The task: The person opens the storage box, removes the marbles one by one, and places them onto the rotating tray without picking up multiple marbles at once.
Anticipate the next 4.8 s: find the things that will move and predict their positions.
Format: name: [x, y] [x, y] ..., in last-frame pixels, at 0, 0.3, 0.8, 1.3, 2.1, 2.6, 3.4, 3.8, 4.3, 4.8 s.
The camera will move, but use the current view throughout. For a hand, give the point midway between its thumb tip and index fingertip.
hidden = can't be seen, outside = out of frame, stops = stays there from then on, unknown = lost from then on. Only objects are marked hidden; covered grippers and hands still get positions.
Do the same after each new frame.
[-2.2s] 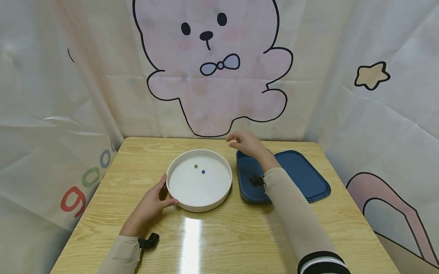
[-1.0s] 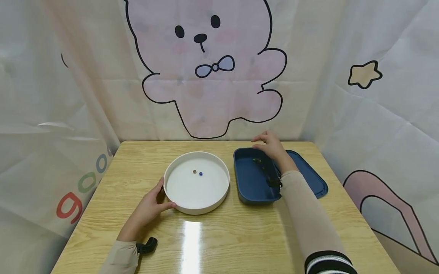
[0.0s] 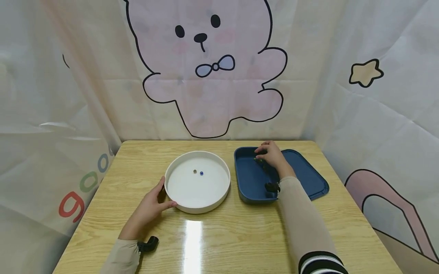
red-orange glass marble: hidden hidden hidden hidden hidden [254, 163] [255, 152] [251, 145] [238, 146] [221, 147]
right hand: [260, 155] [261, 157] [261, 160] [260, 162] [260, 165] [256, 164] [259, 153] [255, 146] [242, 147] [224, 147]

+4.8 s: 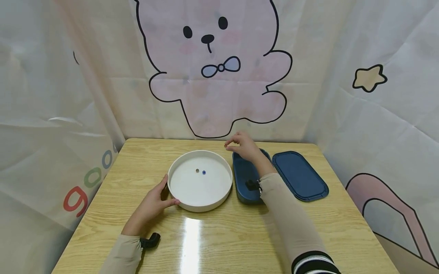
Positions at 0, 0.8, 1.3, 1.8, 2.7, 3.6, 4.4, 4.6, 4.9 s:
red-orange glass marble: [226, 147] [205, 155] [201, 160] [200, 163] stops
right hand: [228, 147] [207, 155] [203, 161] [202, 164] [216, 146] [246, 148] [259, 155] [260, 157] [259, 160]

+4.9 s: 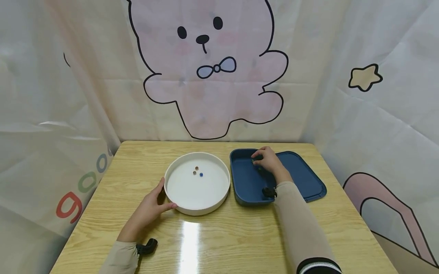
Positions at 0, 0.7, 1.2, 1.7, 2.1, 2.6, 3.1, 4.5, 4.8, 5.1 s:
amber glass marble: hidden hidden hidden [254, 164] [252, 156] [249, 149] [230, 151] [197, 164] [196, 167] [196, 169]
right hand: [256, 161] [256, 164] [257, 164] [258, 165] [256, 157] [253, 150] [232, 150] [199, 164] [199, 168] [198, 168]

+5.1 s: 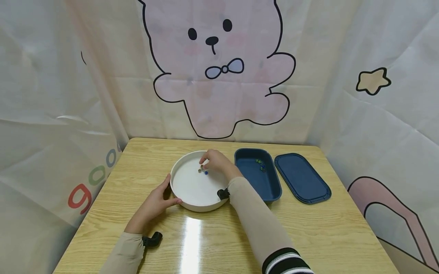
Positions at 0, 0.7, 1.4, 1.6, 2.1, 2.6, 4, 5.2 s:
right hand: [204, 167] [214, 154] [233, 147] [238, 147] [253, 150] [261, 155] [263, 168] [262, 168]

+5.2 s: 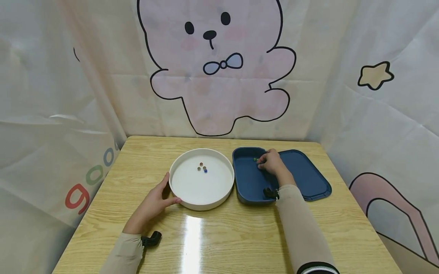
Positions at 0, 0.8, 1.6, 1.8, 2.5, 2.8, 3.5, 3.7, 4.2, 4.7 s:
green glass marble: [259, 165] [260, 156] [239, 153] [233, 154] [208, 153] [204, 155] [197, 163] [191, 166] stops
right hand: [262, 166] [264, 155] [242, 152] [236, 152] [213, 151] [206, 154] [202, 162] [202, 161] [212, 151] [228, 144]

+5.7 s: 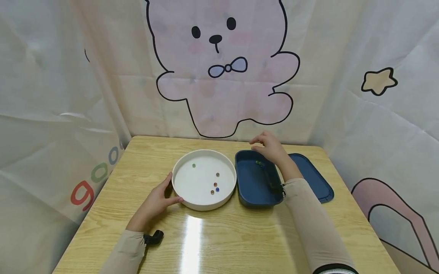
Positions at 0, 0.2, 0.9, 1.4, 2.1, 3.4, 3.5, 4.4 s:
right hand: [253, 146] [258, 145] [263, 148] [264, 151] [262, 156] [263, 163] [263, 163] [263, 168]

